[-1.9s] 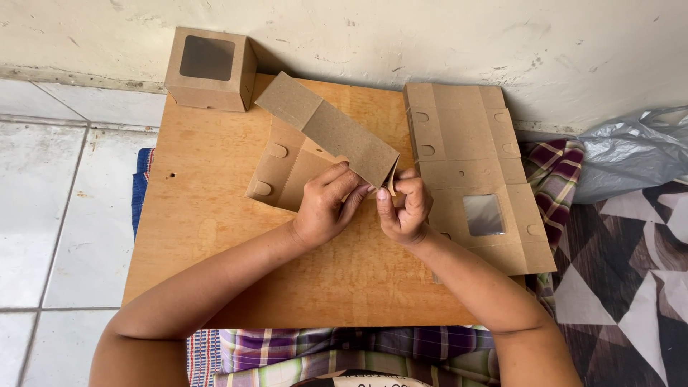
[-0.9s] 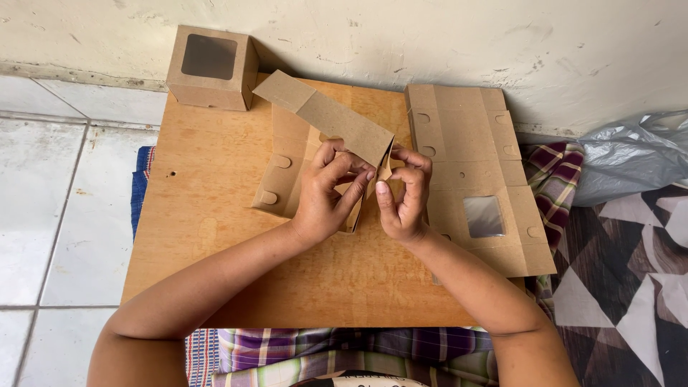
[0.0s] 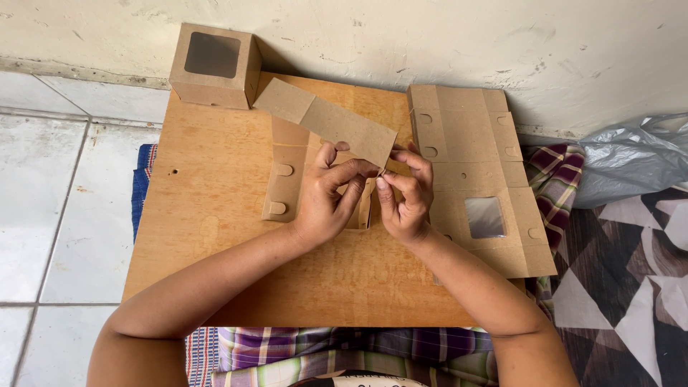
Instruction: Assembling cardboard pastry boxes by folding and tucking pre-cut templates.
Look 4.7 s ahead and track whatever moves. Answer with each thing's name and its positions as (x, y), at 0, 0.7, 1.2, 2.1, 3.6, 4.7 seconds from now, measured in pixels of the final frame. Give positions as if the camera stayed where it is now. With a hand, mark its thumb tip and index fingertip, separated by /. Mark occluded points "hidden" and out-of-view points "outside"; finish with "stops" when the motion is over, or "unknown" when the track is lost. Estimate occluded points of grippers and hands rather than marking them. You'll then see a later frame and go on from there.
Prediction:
partly folded brown cardboard pastry box: (325, 145) (328, 131) (335, 151) (337, 147) (393, 144) (361, 137)
left hand: (362, 169)/(375, 172) (367, 169)/(380, 127) (310, 135)/(318, 68) (297, 134)/(309, 70) (327, 193)/(320, 177) (324, 173)/(321, 170)
right hand: (380, 177)/(383, 176) (351, 180)/(381, 132) (389, 159)/(386, 119) (359, 189)/(353, 178) (381, 197)/(370, 178) (348, 196)/(353, 199)

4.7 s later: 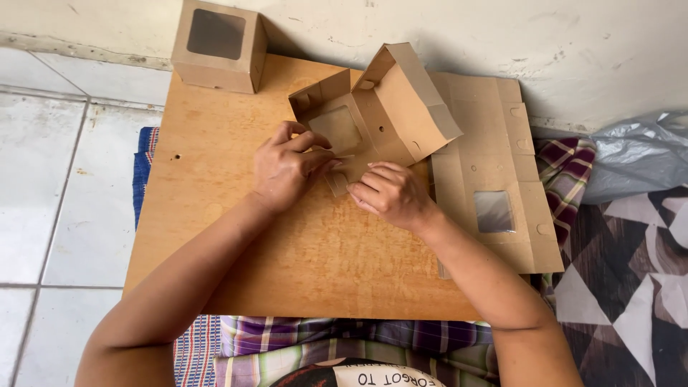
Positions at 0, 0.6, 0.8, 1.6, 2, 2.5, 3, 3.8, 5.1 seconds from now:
partly folded brown cardboard pastry box: (372, 124) (387, 133) (393, 129) (386, 132) (388, 133) stops
left hand: (333, 161)/(329, 157) (340, 170)/(333, 165) (339, 167)/(335, 166) (345, 173)/(348, 170) (343, 175)/(346, 171) (342, 175)/(341, 170) (340, 177)/(341, 170) (338, 177)/(340, 171) (332, 192)/(335, 174)

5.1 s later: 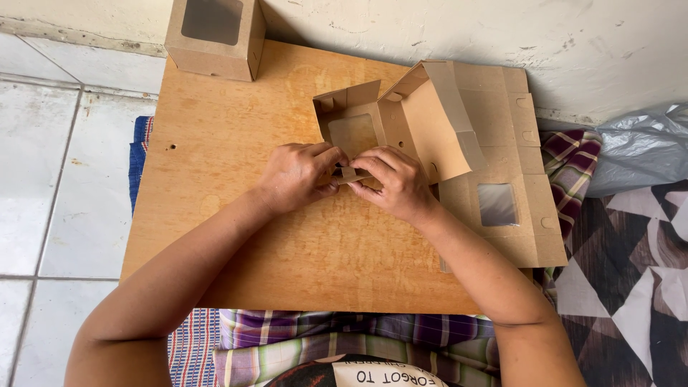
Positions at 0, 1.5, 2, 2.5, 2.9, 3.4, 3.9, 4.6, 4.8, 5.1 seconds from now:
partly folded brown cardboard pastry box: (392, 127) (391, 124) (390, 122) (394, 123) (398, 130) (365, 103) (356, 94) (342, 108) (330, 112) (324, 116)
left hand: (332, 182)/(334, 164) (340, 176)/(338, 174) (341, 175)/(337, 172) (341, 170)/(338, 167) (332, 155)/(332, 150) (303, 119)/(299, 113) (284, 108)/(291, 102) (343, 159)/(346, 107) (351, 176)/(353, 114) (347, 158)/(327, 131)
right hand: (354, 175)/(358, 165) (357, 168)/(359, 171) (358, 168)/(359, 172) (357, 170)/(360, 172) (360, 166)/(355, 158) (363, 170)/(365, 124) (378, 149)/(378, 140) (357, 161)/(352, 163) (353, 168)/(350, 169) (356, 180)/(356, 173)

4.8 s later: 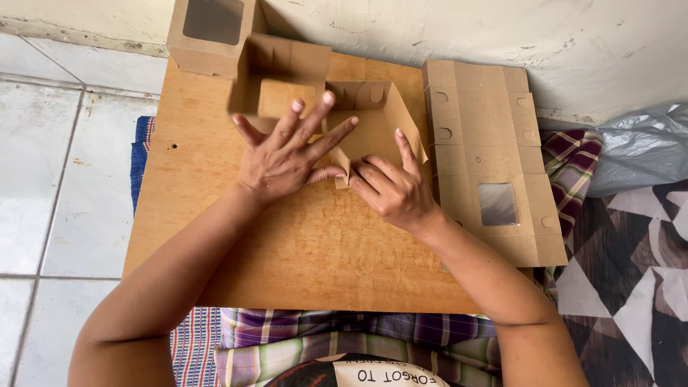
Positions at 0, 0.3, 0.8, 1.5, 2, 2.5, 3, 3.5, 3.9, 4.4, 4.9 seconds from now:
partly folded brown cardboard pastry box: (331, 113) (326, 118) (325, 120) (337, 127) (335, 124) (328, 114) (323, 113) (320, 110) (314, 114) (328, 122) (332, 124)
left hand: (352, 177)/(355, 116) (348, 159)/(329, 132) (336, 145)/(327, 147) (339, 154)/(335, 156) (339, 155)/(332, 156) (334, 153)/(328, 154) (331, 157)/(326, 153) (318, 147)/(317, 130) (320, 153)/(317, 136) (333, 165)/(331, 158) (335, 166)/(333, 160)
right hand: (354, 169)/(352, 170) (357, 181)/(358, 174) (358, 180)/(355, 181) (365, 159)/(382, 170) (362, 178)/(377, 180) (362, 168)/(373, 170) (362, 166)/(374, 171) (374, 157)/(384, 165) (357, 174)/(367, 181) (353, 177)/(365, 185) (353, 175)/(367, 189)

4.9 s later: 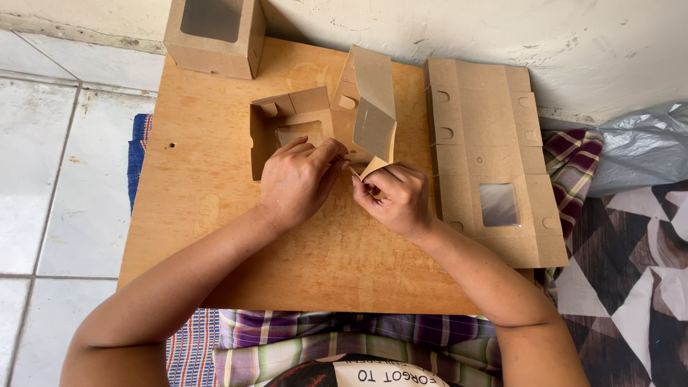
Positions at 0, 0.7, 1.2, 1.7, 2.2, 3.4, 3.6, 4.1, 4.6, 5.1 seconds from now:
left hand: (335, 164)/(333, 158) (340, 166)/(338, 160) (343, 173)/(344, 161) (339, 168)/(339, 160) (339, 171)/(340, 162) (341, 177)/(337, 171) (346, 185)/(339, 174) (348, 188)/(339, 177) (342, 184)/(340, 181) (342, 181)/(344, 175)
right hand: (353, 174)/(367, 187) (354, 174)/(367, 187) (354, 174)/(367, 188) (354, 180)/(363, 183) (354, 182)/(370, 174) (347, 183)/(353, 183) (352, 181)/(357, 182) (352, 174)/(386, 180) stops

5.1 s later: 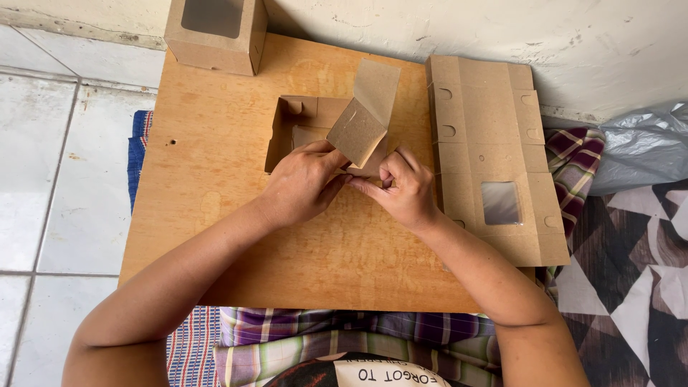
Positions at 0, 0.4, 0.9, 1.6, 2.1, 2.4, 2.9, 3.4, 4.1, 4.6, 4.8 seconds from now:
left hand: (344, 178)/(345, 172) (341, 178)/(342, 167) (356, 209)/(346, 192) (357, 174)/(344, 166) (356, 167)/(347, 172) (341, 158)/(345, 160) (346, 160)/(344, 156) (347, 164)/(346, 164) (347, 161)/(344, 150) (347, 160)/(346, 157) (346, 162)/(342, 164)
right hand: (351, 176)/(388, 180) (351, 181)/(385, 182) (344, 191)/(390, 162) (359, 169)/(378, 163) (352, 176)/(390, 179) (361, 167)/(385, 176) (353, 173)/(380, 173) (356, 169)/(380, 172) (358, 176)/(374, 180) (362, 180)/(376, 184) (363, 179)/(377, 188)

